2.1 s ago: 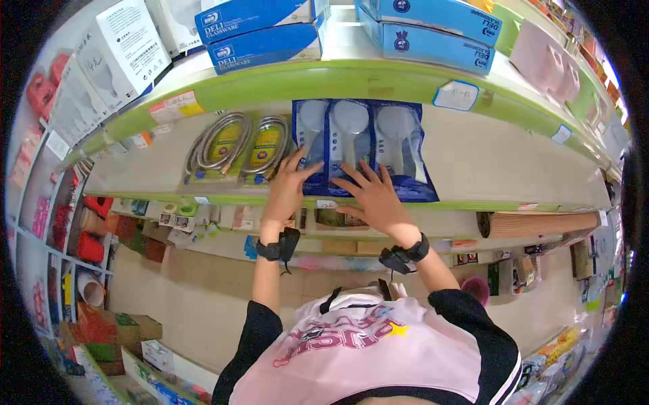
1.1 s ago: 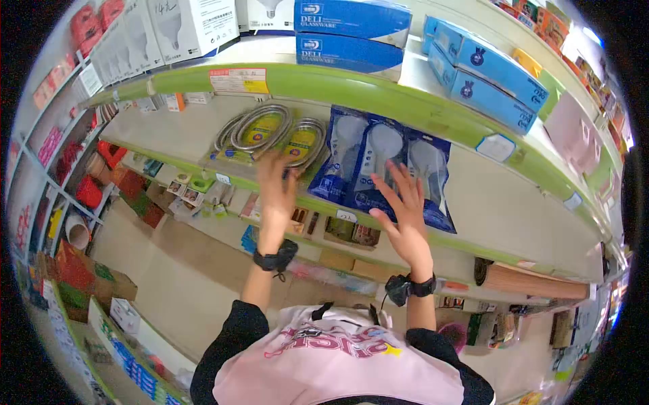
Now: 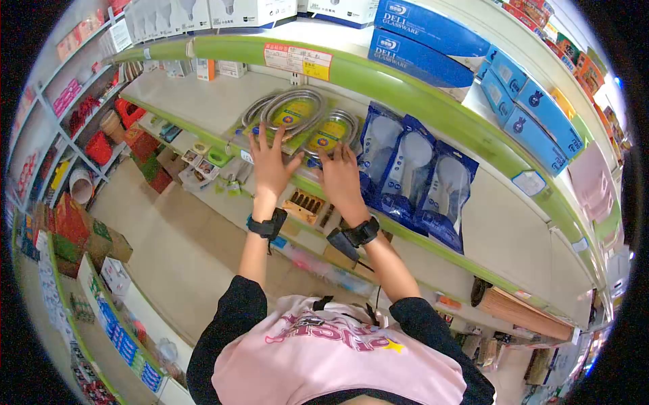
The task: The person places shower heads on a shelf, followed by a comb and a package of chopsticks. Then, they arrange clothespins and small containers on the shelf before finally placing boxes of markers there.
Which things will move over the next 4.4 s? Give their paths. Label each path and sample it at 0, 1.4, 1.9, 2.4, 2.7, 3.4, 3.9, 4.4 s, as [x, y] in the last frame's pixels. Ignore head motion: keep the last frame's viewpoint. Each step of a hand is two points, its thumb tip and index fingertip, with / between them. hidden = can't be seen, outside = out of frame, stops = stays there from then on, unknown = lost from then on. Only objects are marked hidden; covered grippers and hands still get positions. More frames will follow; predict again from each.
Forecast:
left hand: [300, 155]/[283, 126] [366, 340]/[366, 341] [405, 381]/[398, 380] [460, 381]/[458, 378] [448, 374]/[445, 373] [483, 381]/[479, 379] [447, 390]/[444, 393] [492, 359]/[490, 359]
right hand: [319, 167]/[323, 147] outside outside outside outside [496, 399]/[495, 398] [498, 375]/[496, 374] [490, 357]/[494, 354]

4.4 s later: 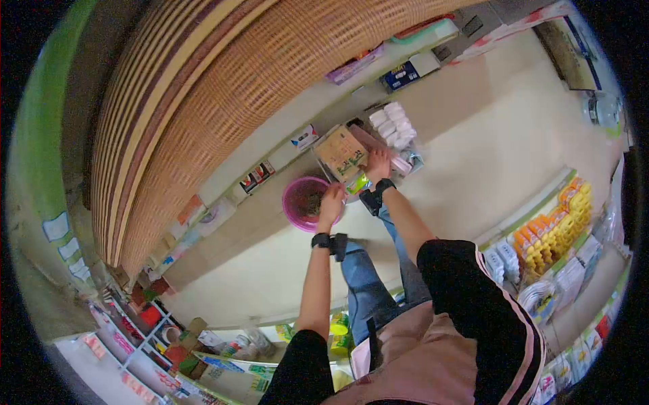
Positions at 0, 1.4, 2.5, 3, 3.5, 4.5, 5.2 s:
chopstick package with green label: [344, 157] [331, 188] [214, 366] [202, 363] [125, 319] [74, 283] [94, 272]
bunch of pink packaged combs: [377, 148] [402, 158] [204, 333] [185, 341] [103, 277] [102, 263] [92, 272]
left hand: [340, 189]/[341, 188] [322, 205]/[320, 203] [222, 382]/[222, 381] [210, 381]/[207, 376] [132, 342]/[132, 340] [78, 307]/[79, 307] [96, 290]/[99, 291]
right hand: [359, 166]/[370, 149] [413, 198]/[418, 187] [219, 364]/[216, 351] [202, 374]/[198, 363] [126, 328]/[121, 312] [122, 327]/[117, 310] [108, 319]/[105, 306]

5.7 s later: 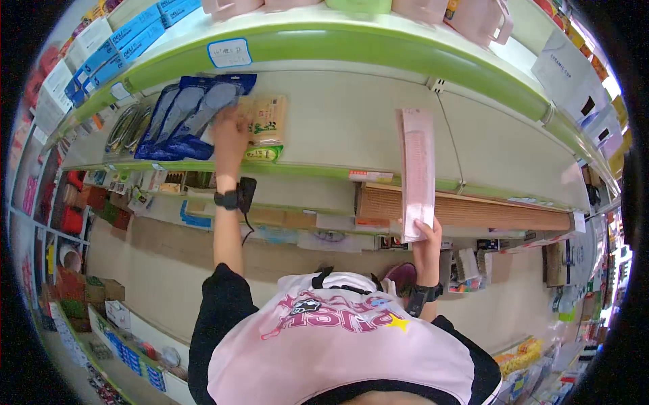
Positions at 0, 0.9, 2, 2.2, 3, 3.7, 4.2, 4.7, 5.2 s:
chopstick package with green label: [262, 127] [254, 126] [299, 81] [412, 118] [451, 141] [457, 148] [472, 150] stops
bunch of pink packaged combs: [418, 174] [422, 188] [487, 223] [505, 227] [514, 235] [507, 224] [481, 148] [445, 127] [432, 130]
left hand: [239, 117]/[231, 108] [261, 117]/[255, 106] [296, 86]/[291, 74] [422, 142]/[435, 115] [455, 138]/[451, 142] [467, 145]/[462, 144] [461, 139]/[462, 149] [422, 134]/[421, 132] [424, 146]/[425, 135]
right hand: [418, 222]/[416, 207] [425, 238]/[421, 224] [486, 262]/[482, 250] [503, 264]/[499, 252] [510, 271]/[507, 260] [505, 263]/[501, 252] [492, 184]/[495, 170] [457, 160]/[473, 147] [460, 157]/[466, 151]

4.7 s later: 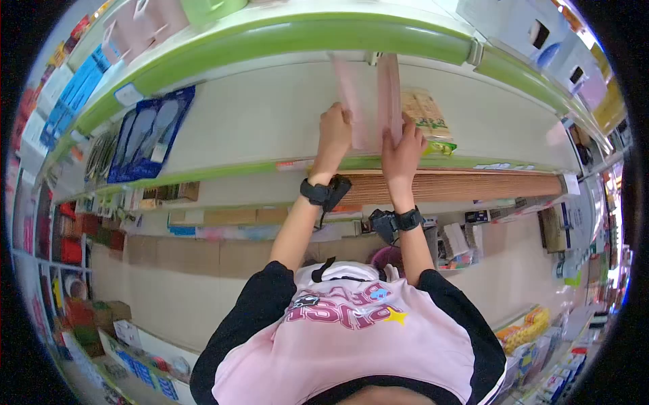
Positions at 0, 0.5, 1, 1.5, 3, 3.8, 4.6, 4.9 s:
chopstick package with green label: [427, 120] [427, 120] [413, 124] [413, 121] [420, 119] [425, 130] stops
bunch of pink packaged combs: [375, 101] [365, 107] [361, 111] stops
left hand: [346, 114]/[346, 112] [354, 125]/[354, 114] [391, 130]/[393, 116] [415, 140]/[410, 122] [422, 137]/[415, 134] [317, 270]/[327, 269] [304, 291]/[307, 294] [375, 284]/[374, 285]
right hand: [387, 133]/[404, 116] [395, 130]/[402, 122] [442, 125]/[451, 125] [452, 115]/[457, 118] [451, 136]/[449, 125] [421, 301]/[419, 299] [402, 365]/[400, 366] [423, 372]/[421, 369]

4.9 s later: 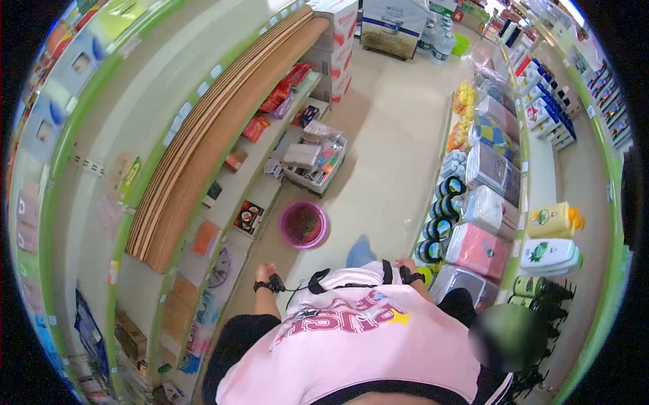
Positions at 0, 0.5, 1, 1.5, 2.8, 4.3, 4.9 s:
rectangular clear bag of cotton swab packs: [302, 155] [302, 155] [302, 155] [302, 155] [303, 161] [330, 226] [237, 294]
loose clear bag of cotton swab packs: [318, 133] [318, 133] [318, 133] [318, 133] [310, 126] [317, 179] [229, 220]
left hand: [264, 259]/[269, 260] [318, 192]/[321, 193] [302, 190]/[307, 192] [307, 161]/[310, 163] [318, 176]/[313, 179] [368, 229]/[354, 228] [283, 313]/[283, 312]
right hand: [397, 261]/[394, 261] [411, 237]/[410, 238] [412, 187]/[412, 191] [359, 140]/[359, 143] [321, 120]/[319, 120] [321, 164]/[313, 167] [245, 201]/[223, 208]

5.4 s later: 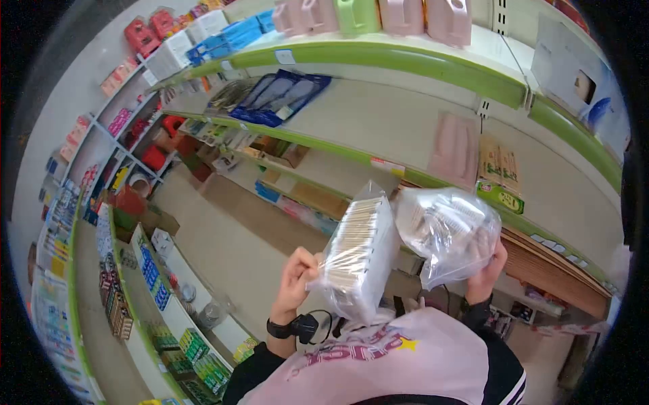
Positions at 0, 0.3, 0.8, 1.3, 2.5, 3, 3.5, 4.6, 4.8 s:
rectangular clear bag of cotton swab packs: [358, 253] [345, 211] [335, 112] [315, 101] [325, 101] stops
loose clear bag of cotton swab packs: [447, 231] [448, 189] [426, 156] [382, 132] [372, 114] [362, 107] [363, 109] [370, 108] [369, 112]
left hand: [317, 272]/[312, 273] [307, 198]/[306, 199] [297, 113]/[294, 106] [298, 112]/[298, 98] [367, 142]/[365, 113] [362, 132]/[358, 118] [359, 131]/[355, 115] [345, 136]/[347, 125] [326, 127]/[324, 108]
right hand: [486, 243]/[483, 223] [484, 201]/[483, 189] [455, 180]/[455, 164] [412, 150]/[413, 137] [379, 140]/[407, 130] [376, 135]/[381, 108] [371, 136]/[370, 116] [380, 137]/[398, 109] [378, 139]/[390, 107]

